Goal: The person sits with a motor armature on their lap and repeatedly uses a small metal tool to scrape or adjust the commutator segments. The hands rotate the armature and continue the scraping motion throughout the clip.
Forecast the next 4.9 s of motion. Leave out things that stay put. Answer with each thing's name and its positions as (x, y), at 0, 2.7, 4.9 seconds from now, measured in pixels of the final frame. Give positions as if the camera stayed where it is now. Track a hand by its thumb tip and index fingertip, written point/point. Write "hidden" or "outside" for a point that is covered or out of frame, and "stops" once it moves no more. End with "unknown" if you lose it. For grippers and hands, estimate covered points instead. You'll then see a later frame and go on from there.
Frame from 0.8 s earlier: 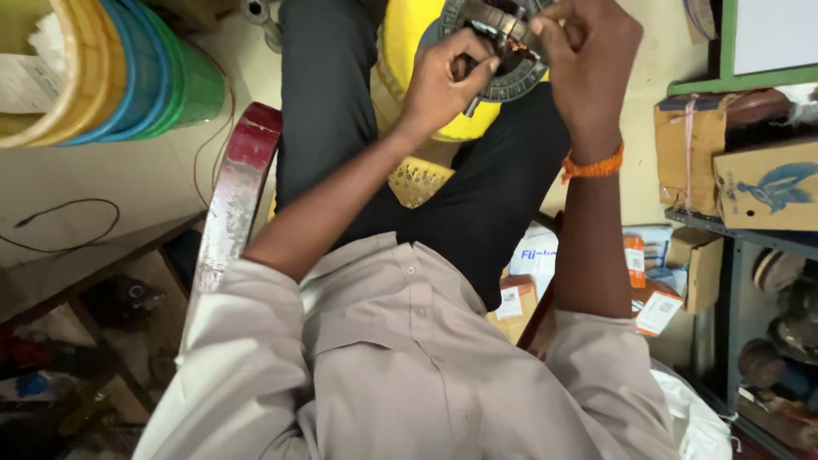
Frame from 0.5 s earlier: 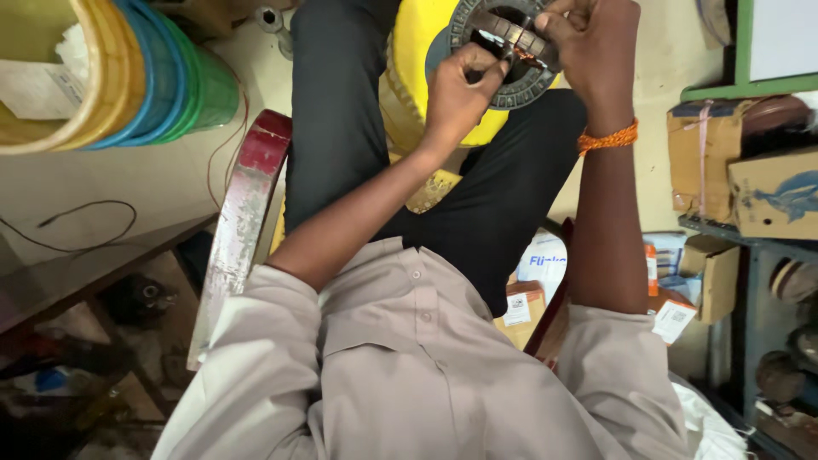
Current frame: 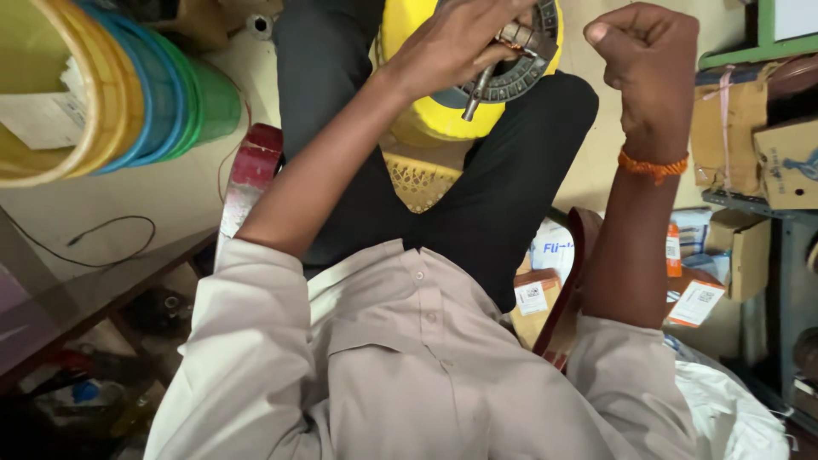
left hand: (514, 53)/(535, 6) (508, 54)/(515, 16) (505, 55)/(520, 10)
right hand: (596, 33)/(595, 36) (512, 88)/(514, 83) (518, 92)/(515, 86)

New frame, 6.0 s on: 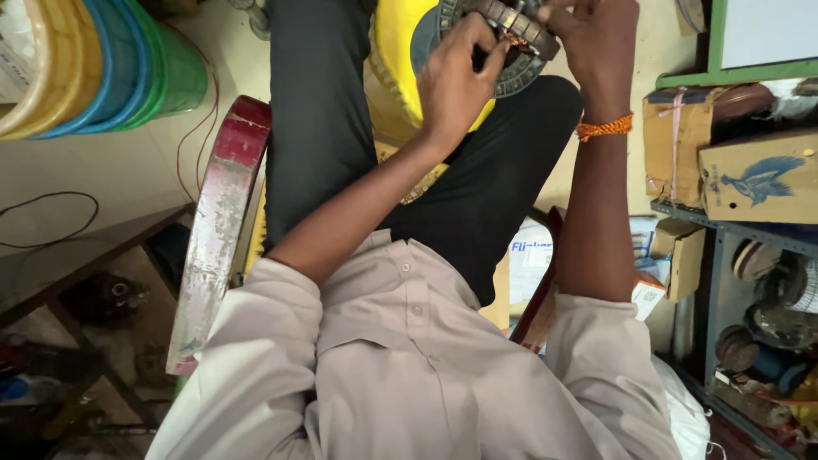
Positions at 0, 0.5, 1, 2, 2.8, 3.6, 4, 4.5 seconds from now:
left hand: (505, 41)/(485, 38) (513, 55)/(527, 19) (512, 53)/(527, 12) (496, 48)/(485, 55) (516, 58)/(525, 18) (492, 81)/(487, 74) (496, 50)/(487, 59) unknown
right hand: (547, 9)/(559, 8) (564, 42)/(567, 42) (541, 60)/(544, 55) (546, 5)/(556, 17) (554, 48)/(555, 46) (538, 86)/(545, 85) (552, 0)/(564, 10) (583, 24)/(585, 36)

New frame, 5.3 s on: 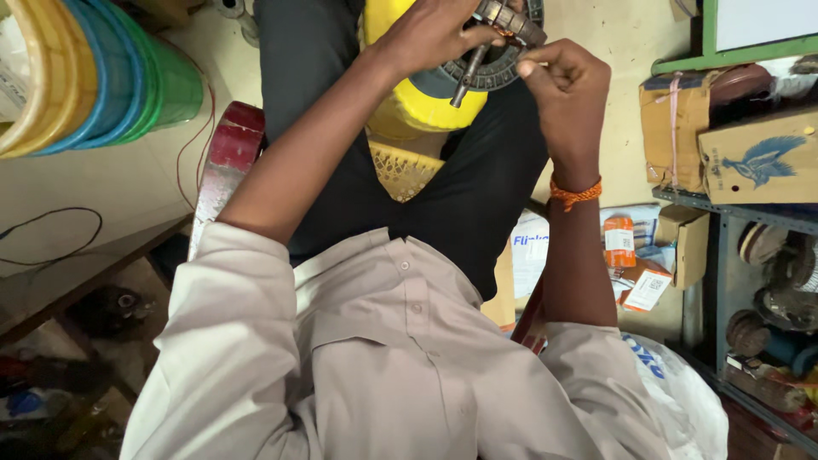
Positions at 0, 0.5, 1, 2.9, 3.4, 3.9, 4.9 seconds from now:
left hand: (499, 41)/(507, 3) (497, 43)/(502, 7) (499, 43)/(503, 6) (487, 34)/(472, 36) unknown
right hand: (522, 62)/(523, 60) (527, 60)/(527, 58) (527, 61)/(527, 62) outside (589, 18)/(587, 26) (500, 80)/(506, 79) outside

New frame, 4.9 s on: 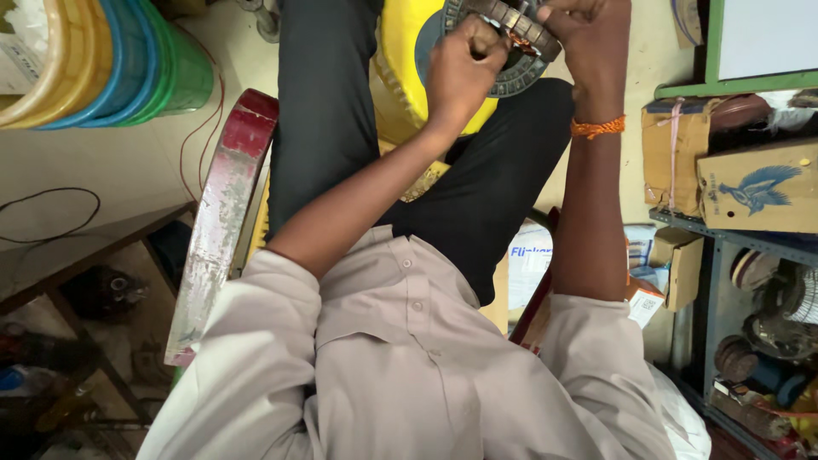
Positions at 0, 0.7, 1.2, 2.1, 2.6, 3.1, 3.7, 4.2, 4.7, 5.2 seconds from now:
motor armature with shaft: (516, 26) (521, 32) (513, 45) (510, 25) (527, 36) (521, 28) (507, 27) (508, 23) (518, 31) (513, 21)
left hand: (504, 43)/(494, 47) (511, 48)/(538, 6) (490, 71)/(507, 69) (506, 40)/(501, 49) (510, 44)/(546, 6) (511, 46)/(539, 4) (492, 66)/(488, 60) (498, 48)/(485, 52) (510, 48)/outside (516, 46)/outside
right hand: (545, 12)/(552, 12) (550, 48)/(551, 48) (495, 104)/(501, 101) (541, 11)/(554, 16) (583, 29)/(581, 31) (516, 69)/(520, 68) (543, 68)/(554, 79) (552, 13)/(561, 17) (574, 33)/(572, 36) (506, 67)/(509, 59)

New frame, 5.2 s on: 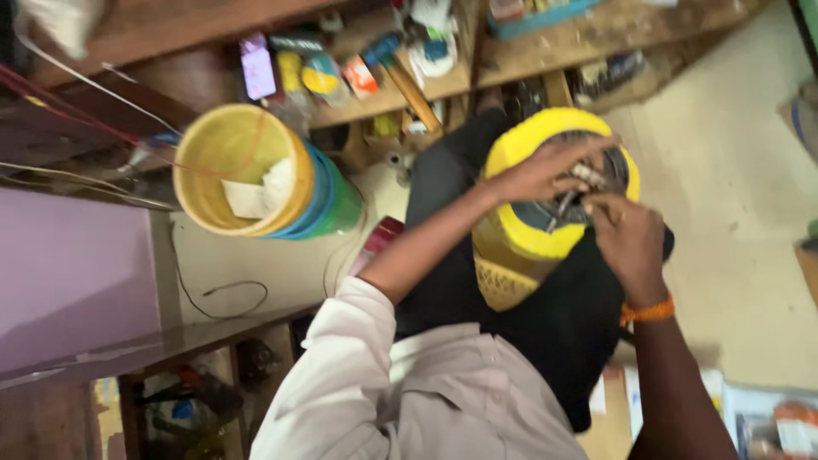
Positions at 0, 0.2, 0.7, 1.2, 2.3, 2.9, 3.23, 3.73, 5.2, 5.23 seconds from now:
motor armature with shaft: (585, 176) (584, 177) (592, 182) (586, 176) (601, 180) (576, 173) (585, 172) (601, 182) (585, 173) (585, 172)
left hand: (592, 193)/(623, 141) (570, 200)/(599, 190) (567, 208)/(570, 202) (570, 193)/(567, 203) (584, 189)/(611, 170) (572, 198)/(566, 195) (579, 183)/(572, 187) (574, 177)/(624, 156) (581, 191)/(582, 199) (581, 192)/(583, 198)
right hand: (587, 208)/(589, 203) (582, 218)/(589, 214) (621, 223)/(628, 230) (615, 164)/(623, 166) (586, 215)/(591, 214) (609, 185)/(618, 189) (617, 157)/(633, 163) (660, 174)/(657, 177) (616, 159)/(633, 169) (620, 161)/(633, 168)

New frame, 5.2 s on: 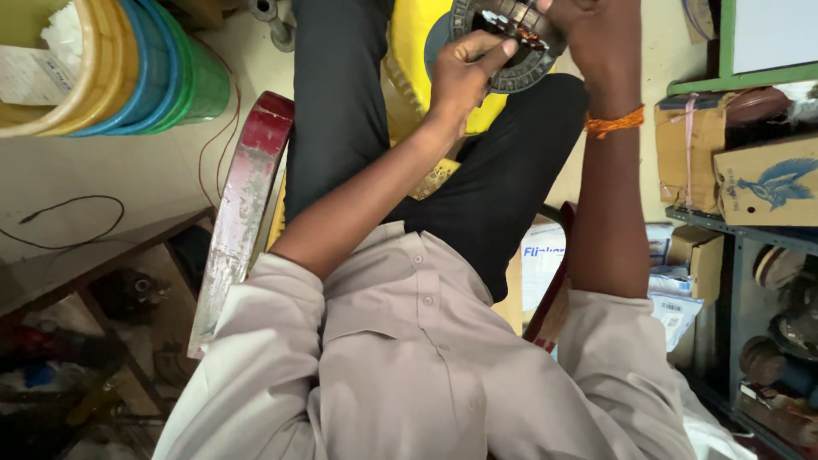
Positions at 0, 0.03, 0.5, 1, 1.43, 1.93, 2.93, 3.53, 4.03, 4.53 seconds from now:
motor armature with shaft: (515, 20) (515, 20) (525, 15) (536, 33) (532, 23) (528, 28) (519, 29) (537, 27) (533, 36) (531, 28)
left hand: (509, 45)/(509, 56) (510, 46)/(511, 55) (513, 34)/(500, 20) (516, 33)/(560, 4) (524, 40)/(548, 0) (520, 41)/(526, 26) (507, 46)/(507, 59) (515, 36)/(500, 7) (512, 46)/(522, 35) (513, 46)/(515, 30)
right hand: (550, 1)/(567, 15) (554, 3)/(567, 14) (559, 2)/(565, 2) (587, 29)/(582, 29) (563, 40)/(564, 40) (549, 52)/(544, 48) (554, 1)/(573, 22) (560, 8)/(570, 9) (577, 32)/(597, 49) (551, 51)/(555, 53)

